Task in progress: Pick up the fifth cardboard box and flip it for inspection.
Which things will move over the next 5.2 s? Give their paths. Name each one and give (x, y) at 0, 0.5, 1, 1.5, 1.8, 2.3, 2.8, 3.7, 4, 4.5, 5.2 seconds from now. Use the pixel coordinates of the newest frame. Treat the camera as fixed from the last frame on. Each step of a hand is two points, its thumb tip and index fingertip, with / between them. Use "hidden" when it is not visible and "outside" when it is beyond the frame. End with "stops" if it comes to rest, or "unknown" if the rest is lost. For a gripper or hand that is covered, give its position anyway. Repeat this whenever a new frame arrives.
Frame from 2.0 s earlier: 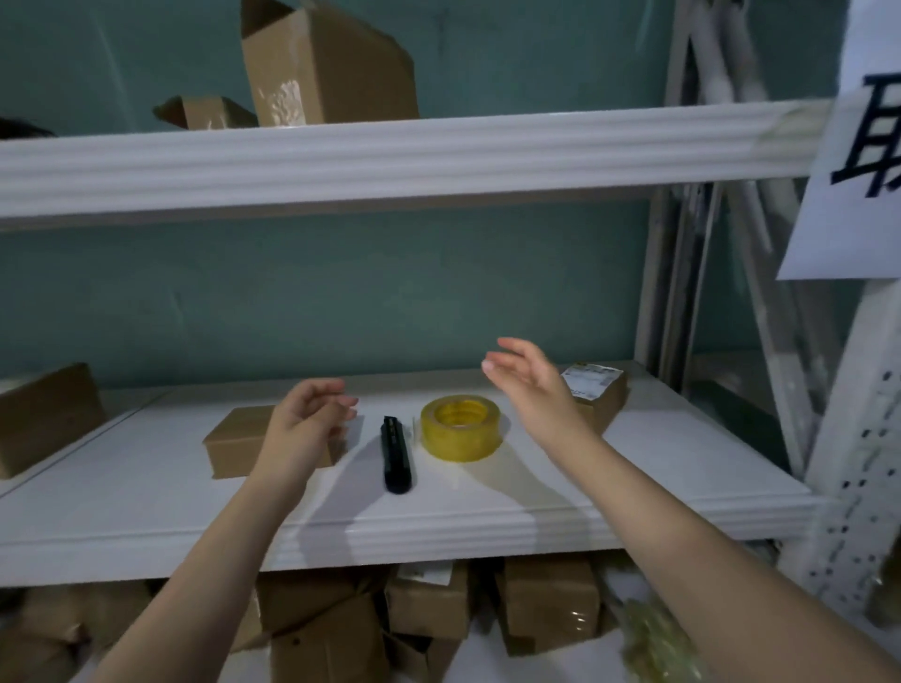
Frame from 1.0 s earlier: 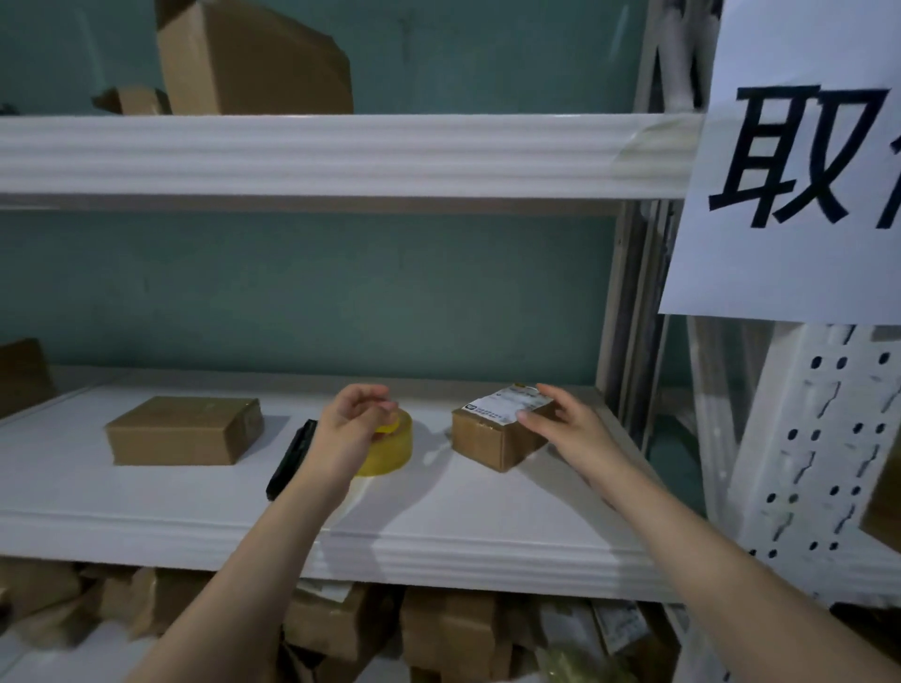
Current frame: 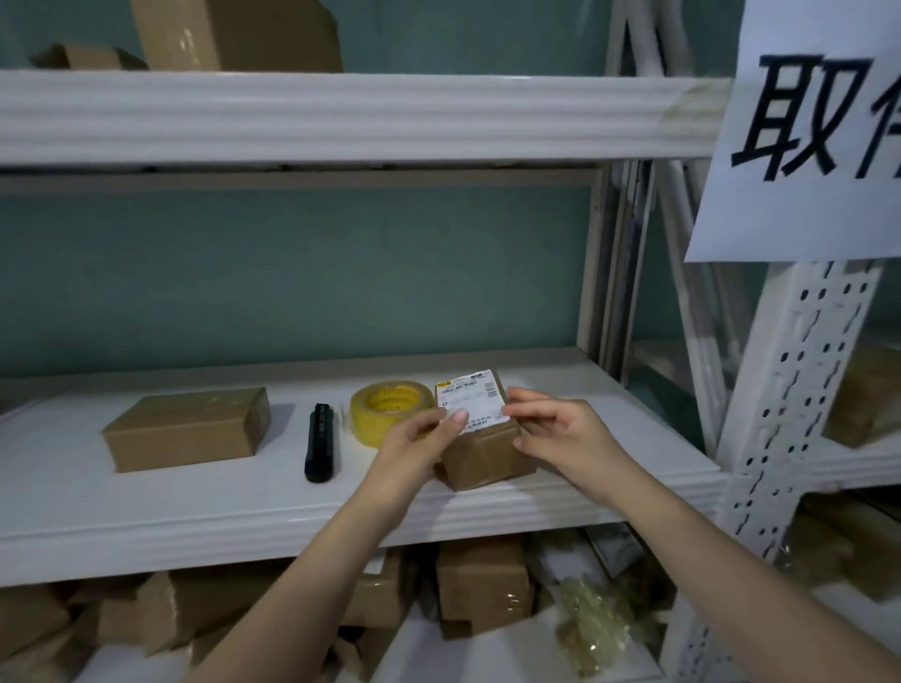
small cardboard box with shipping label: (479, 430) (488, 406) (463, 395) (468, 414) (466, 385) (468, 382) (473, 395) (462, 385) (486, 407) (459, 433) (457, 434)
left hand: (473, 411)/(472, 415) (473, 439)/(454, 395) (438, 389)/(402, 368) (420, 404)/(412, 382) (421, 379)/(390, 370) (474, 376)/(448, 384) (444, 384)/(452, 392) (469, 384)/(447, 380) (422, 375)/(402, 379) (391, 397)/(392, 429) (343, 403)/(351, 387)
right hand: (512, 449)/(498, 410) (495, 409)/(489, 400) (468, 457)/(464, 363) (505, 419)/(496, 365) (501, 379)/(491, 394) (460, 437)/(509, 371) (511, 363)/(484, 368) (488, 420)/(477, 376) (520, 384)/(500, 390) (492, 371)/(474, 407) (517, 346)/(496, 362)

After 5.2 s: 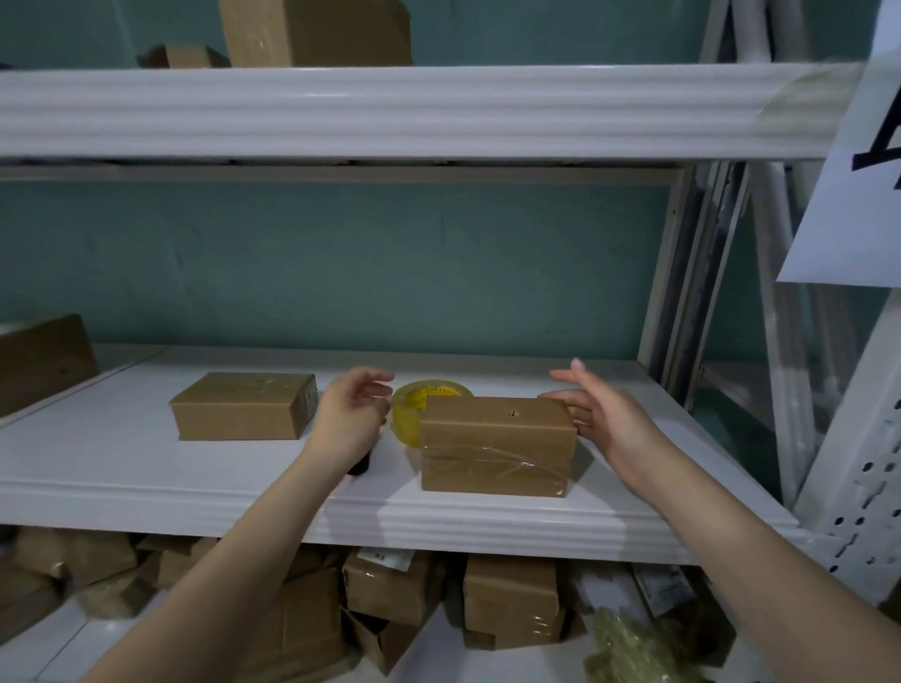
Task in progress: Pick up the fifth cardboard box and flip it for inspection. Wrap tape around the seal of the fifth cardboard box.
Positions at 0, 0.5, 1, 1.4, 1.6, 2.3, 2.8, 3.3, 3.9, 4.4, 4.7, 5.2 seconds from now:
yellowish roll of clear tape: (425, 408) (425, 408) (425, 408) (430, 393) (451, 369) (538, 328) (597, 299) (620, 365) (661, 420) (656, 432) (650, 441) (651, 441)
left hand: (384, 399)/(393, 384) (382, 404)/(388, 392) (370, 397)/(383, 413) (384, 373)/(391, 385) (398, 355)/(396, 366) (425, 298)/(428, 309) (453, 316)/(464, 322) (417, 355)/(436, 353) (403, 390)/(426, 391) (407, 408)/(430, 401) (393, 424)/(421, 415) (408, 433)/(428, 422)
right hand: (568, 360)/(544, 373) (549, 353)/(532, 366) (493, 391)/(474, 376) (472, 421)/(461, 404) (487, 396)/(480, 375) (582, 379)/(576, 340) (619, 309)/(650, 284) (642, 348)/(604, 305) (664, 402)/(602, 376) (678, 428)/(613, 395) (670, 442)/(603, 408) (666, 439)/(595, 410)

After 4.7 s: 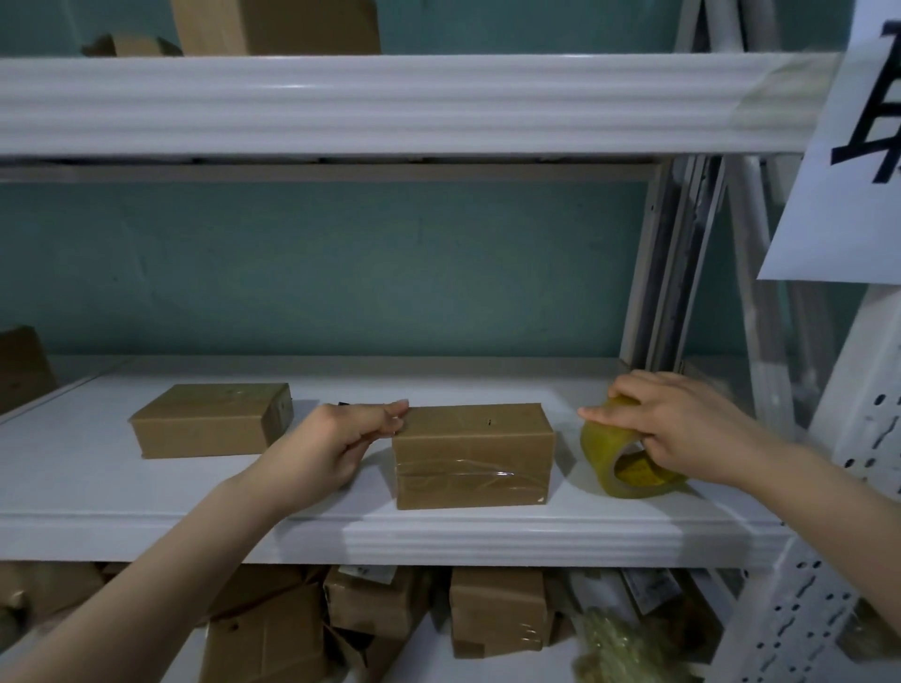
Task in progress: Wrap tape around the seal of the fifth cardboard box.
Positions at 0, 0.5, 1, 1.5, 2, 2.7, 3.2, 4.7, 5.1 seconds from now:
small cardboard box with shipping label: (473, 455) (473, 455) (487, 458) (482, 453) (482, 455) (484, 416) (492, 426) (432, 424) (409, 426)
yellowish roll of clear tape: (633, 446) (634, 447) (636, 443) (634, 409) (635, 432) (599, 381) (617, 405) (582, 422) (576, 412)
left hand: (369, 436)/(399, 424) (385, 445)/(406, 432) (578, 467)/(538, 363) (557, 450)/(544, 369) (561, 445)/(559, 371) (531, 400)/(501, 322) (490, 390)/(453, 331) (437, 357)/(454, 329) (384, 367)/(401, 335)
right hand: (654, 443)/(586, 410) (649, 440)/(578, 413) (628, 410)/(566, 388) (624, 379)/(561, 366) (623, 404)/(557, 388) (597, 348)/(533, 318) (623, 363)/(540, 334) (592, 381)/(529, 351) (588, 384)/(521, 353)

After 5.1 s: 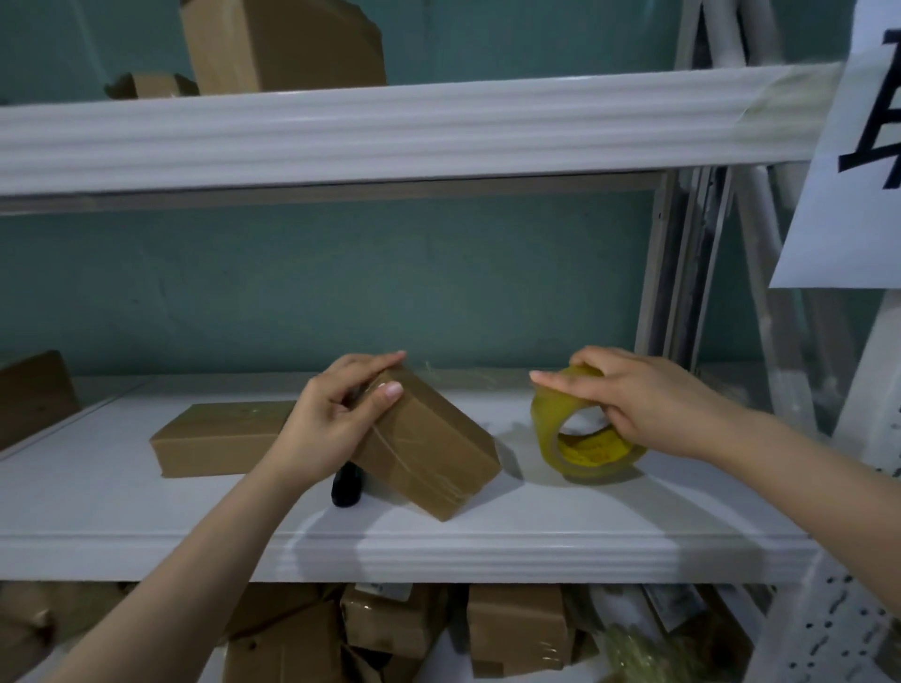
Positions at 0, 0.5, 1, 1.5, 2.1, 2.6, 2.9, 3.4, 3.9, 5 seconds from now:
small cardboard box with shipping label: (422, 442) (471, 457) (465, 465) (460, 458) (478, 435) (496, 419) (481, 426) (493, 431) (468, 442) (470, 441)
yellowish roll of clear tape: (590, 424) (612, 446) (602, 452) (594, 453) (607, 394) (624, 386) (681, 377) (638, 429) (578, 439) (622, 427)
left hand: (396, 383)/(413, 352) (421, 433)/(431, 417) (428, 450)/(410, 431) (531, 456)/(517, 392) (537, 422)/(513, 358) (542, 408)/(510, 341) (526, 405)/(495, 338) (513, 398)/(484, 348) (485, 405)/(432, 325) (468, 403)/(455, 347)
right hand: (602, 395)/(533, 366) (619, 416)/(544, 399) (600, 410)/(521, 399) (599, 417)/(529, 396) (610, 360)/(539, 346) (640, 346)/(562, 320) (661, 344)/(589, 323) (635, 386)/(549, 352) (563, 393)/(494, 366) (626, 378)/(542, 350)

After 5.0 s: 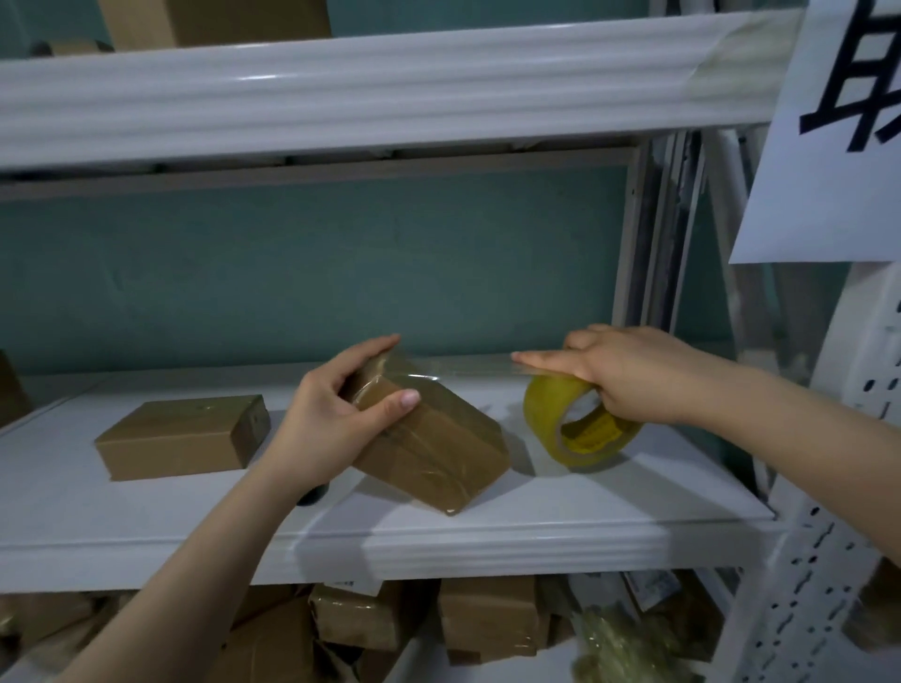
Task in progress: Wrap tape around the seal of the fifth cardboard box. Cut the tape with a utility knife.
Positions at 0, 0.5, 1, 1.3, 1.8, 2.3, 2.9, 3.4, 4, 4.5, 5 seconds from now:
small cardboard box with shipping label: (425, 434) (415, 459) (460, 447) stops
yellowish roll of clear tape: (583, 414) (595, 443) (595, 444) (611, 446) (612, 447) (617, 447) (616, 446) (621, 446) (648, 446) (663, 448) (657, 439)
dark green and black utility knife: (313, 494) (313, 494) (313, 494) (313, 494) (313, 494) (308, 456) (343, 389) (452, 383) (460, 400) (509, 390) (481, 402)
left hand: (416, 396)/(405, 335) (366, 429)/(362, 390) (358, 471)/(387, 405) (490, 465)/(500, 381) (425, 369)/(428, 332) (321, 462)/(293, 473) (369, 388)/(383, 414) (457, 364)/(456, 380) (478, 379)/(460, 412) (536, 366)/(506, 396) (513, 384)/(480, 402)
right hand: (588, 363)/(500, 336) (573, 398)/(490, 377) (566, 404)/(490, 384) (579, 408)/(503, 382) (584, 406)/(508, 374) (588, 435)/(535, 386) (588, 423)/(536, 383) (594, 419)/(545, 379) (625, 402)/(565, 383) (636, 404)/(581, 386) (626, 397)/(571, 375)

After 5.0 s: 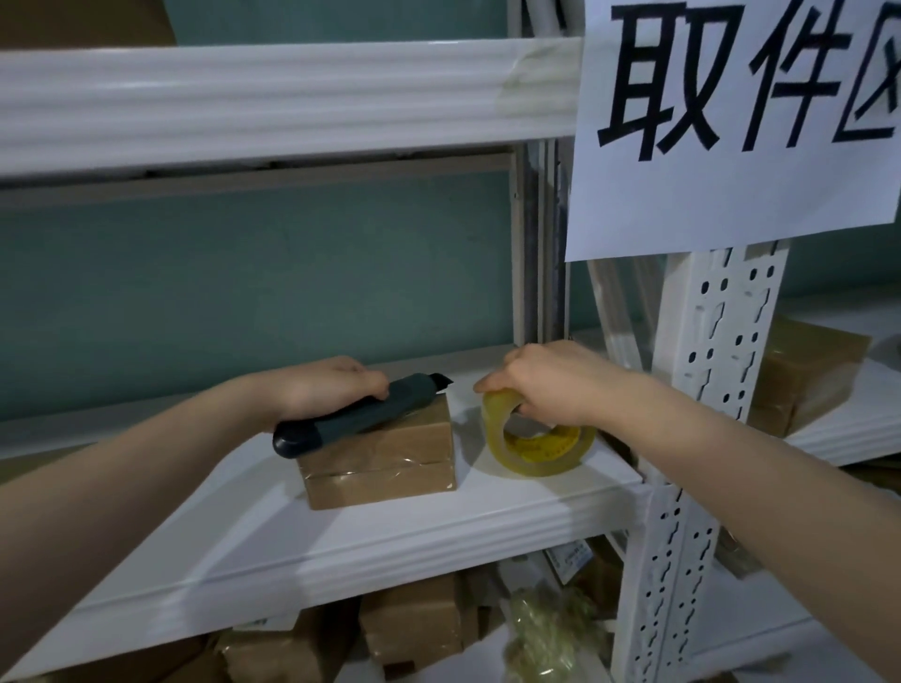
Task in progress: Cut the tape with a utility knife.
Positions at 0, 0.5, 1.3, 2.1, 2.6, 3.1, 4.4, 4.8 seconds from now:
yellowish roll of clear tape: (539, 427) (539, 442) (546, 441) (546, 426) (543, 424) (547, 422) (568, 441) (570, 438)
dark green and black utility knife: (362, 415) (381, 391) (380, 393) (396, 384) (377, 387) (359, 432) (346, 507) (354, 461)
left hand: (397, 392)/(366, 414) (406, 366)/(402, 393) (437, 384)/(412, 410) (446, 390)/(423, 405) (438, 400)/(409, 417) (423, 423)/(405, 442) (420, 442)/(392, 476) (422, 423)/(399, 448)
right hand: (510, 391)/(460, 376) (510, 400)/(469, 394) (510, 404)/(470, 388) (511, 379)/(469, 376) (521, 400)/(479, 381) (521, 389)/(482, 379) (532, 397)/(487, 391) (532, 398)/(483, 387)

